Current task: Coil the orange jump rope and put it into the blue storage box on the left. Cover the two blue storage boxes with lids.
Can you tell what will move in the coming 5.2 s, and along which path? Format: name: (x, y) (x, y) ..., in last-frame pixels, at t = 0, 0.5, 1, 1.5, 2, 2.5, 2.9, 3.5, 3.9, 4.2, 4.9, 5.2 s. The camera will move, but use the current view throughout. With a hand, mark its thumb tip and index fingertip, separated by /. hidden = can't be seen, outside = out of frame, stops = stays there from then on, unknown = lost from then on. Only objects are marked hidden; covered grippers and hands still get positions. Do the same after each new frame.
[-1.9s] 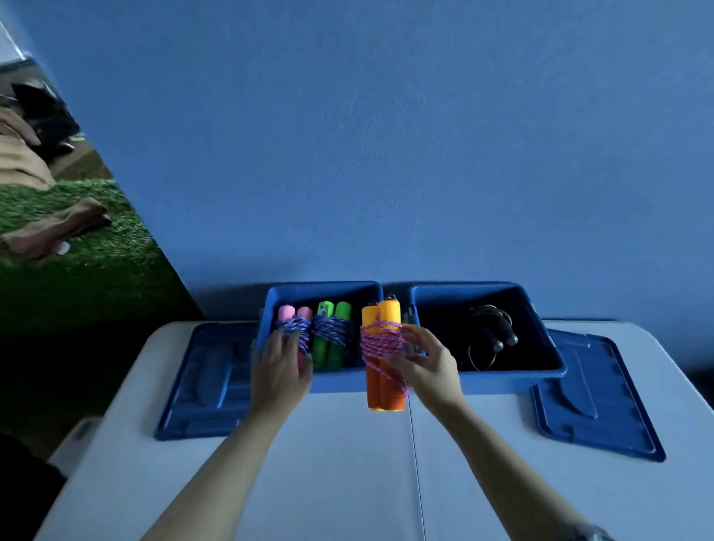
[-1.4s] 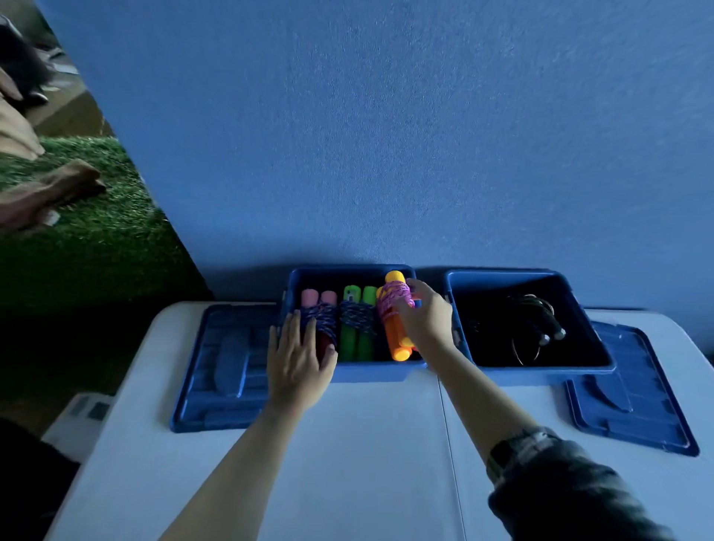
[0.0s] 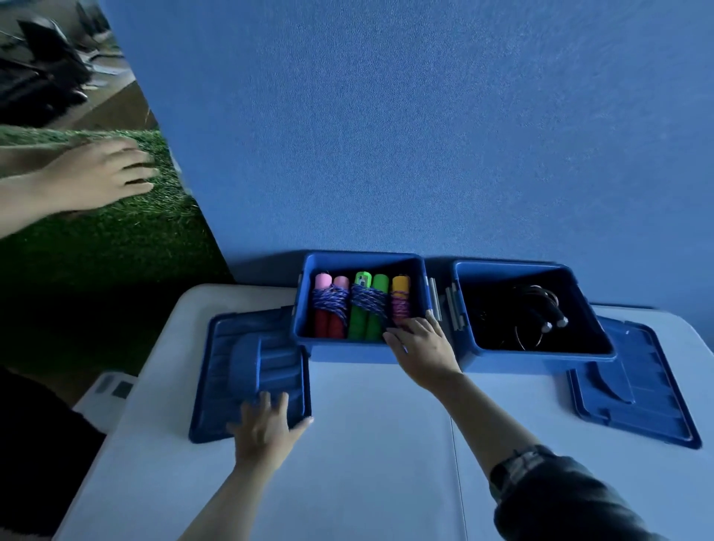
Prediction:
blue box lid: (250, 371) (312, 463) (366, 477) (374, 496) (410, 412) (403, 294) (378, 306) (364, 311) (365, 311) (367, 310) (361, 298) (359, 299)
left hand: (311, 432)/(277, 416) (360, 496)/(364, 472) (322, 455)/(286, 433) (336, 460)/(318, 455) (323, 362)/(333, 369) (305, 326)/(289, 308) (292, 310)/(298, 327) (294, 316)/(293, 314) (289, 317)/(292, 320) (290, 322)/(291, 329) (294, 315)/(293, 312) (306, 302)/(300, 317)
right hand: (391, 333)/(392, 337) (403, 358)/(400, 329) (410, 402)/(410, 360) (424, 463)/(422, 415) (463, 422)/(458, 397) (483, 315)/(476, 300) (425, 339)/(406, 332) (382, 370)/(375, 336) (381, 367)/(375, 340) (386, 362)/(374, 339) (385, 344)/(372, 326) (374, 346)/(376, 300)

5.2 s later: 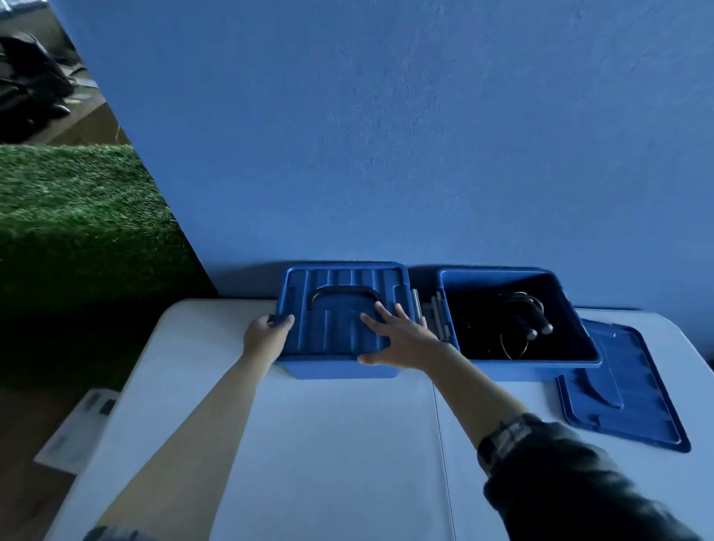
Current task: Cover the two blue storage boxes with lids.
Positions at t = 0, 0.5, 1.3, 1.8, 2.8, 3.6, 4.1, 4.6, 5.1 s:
blue box lid: (620, 383) (620, 383) (620, 383) (620, 383) (620, 383) (620, 383) (623, 382) (650, 386) (642, 361)
blue storage box with black rope: (514, 323) (514, 323) (514, 323) (514, 323) (511, 324) (508, 323) (512, 323) (512, 331) (511, 344)
black jump rope: (523, 320) (523, 320) (523, 320) (523, 320) (511, 314) (481, 325) stops
left hand: (290, 317)/(284, 332) (307, 324)/(281, 305) (352, 332)/(349, 304) (357, 333)/(349, 305) (478, 331)/(458, 303) (481, 336)/(452, 299) (481, 340)/(460, 300) (479, 350)/(457, 312) (479, 364)/(455, 325)
right hand: (359, 360)/(361, 312) (359, 359)/(361, 312) (370, 343)/(404, 324) (374, 341)/(391, 337) (525, 344)/(532, 347) (605, 351)/(616, 336) (565, 402)/(572, 370) (626, 418)/(611, 375) (669, 415)/(651, 375)

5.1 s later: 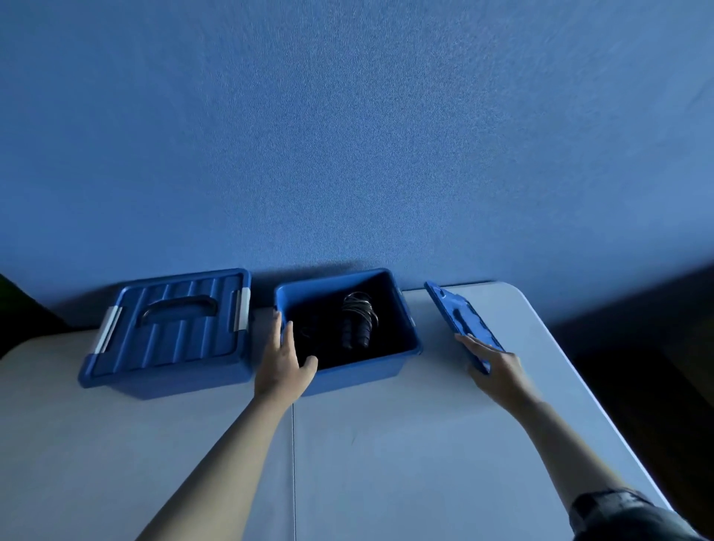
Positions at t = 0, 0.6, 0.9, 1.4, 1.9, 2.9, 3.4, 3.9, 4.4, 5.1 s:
blue box lid: (465, 326) (456, 263) (458, 247) (372, 316) (358, 316) (343, 323) stops
blue storage box with black rope: (346, 329) (345, 337) (344, 337) (336, 339) (337, 339) (341, 335) stops
left hand: (310, 353)/(290, 320) (304, 354)/(281, 319) (299, 352)/(281, 319) (299, 334)/(276, 319) (298, 335)/(272, 318) (281, 344)/(269, 320) (285, 341)/(267, 320) (272, 337)/(279, 326) (288, 331)/(283, 325) (357, 343)/(353, 320)
right hand: (473, 369)/(457, 336) (484, 291)/(493, 254) (488, 274)/(509, 242) (379, 354)/(393, 353) (338, 362)/(387, 338) (306, 372)/(319, 314) (285, 379)/(295, 312) (287, 382)/(294, 315) (298, 352)/(305, 314) (375, 320)/(406, 321)

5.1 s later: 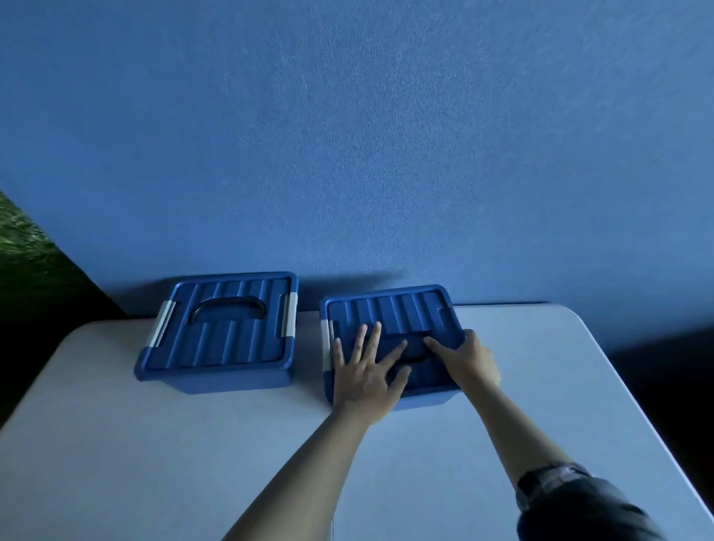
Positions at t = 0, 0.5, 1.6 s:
blue box lid: (394, 341) (394, 341) (365, 314)
blue storage box with black rope: (394, 354) (394, 354) (366, 331)
left hand: (410, 364)/(404, 337) (409, 365)/(402, 338) (359, 364)/(344, 320)
right hand: (427, 339)/(459, 341) (430, 339)/(456, 339) (384, 339)/(405, 312)

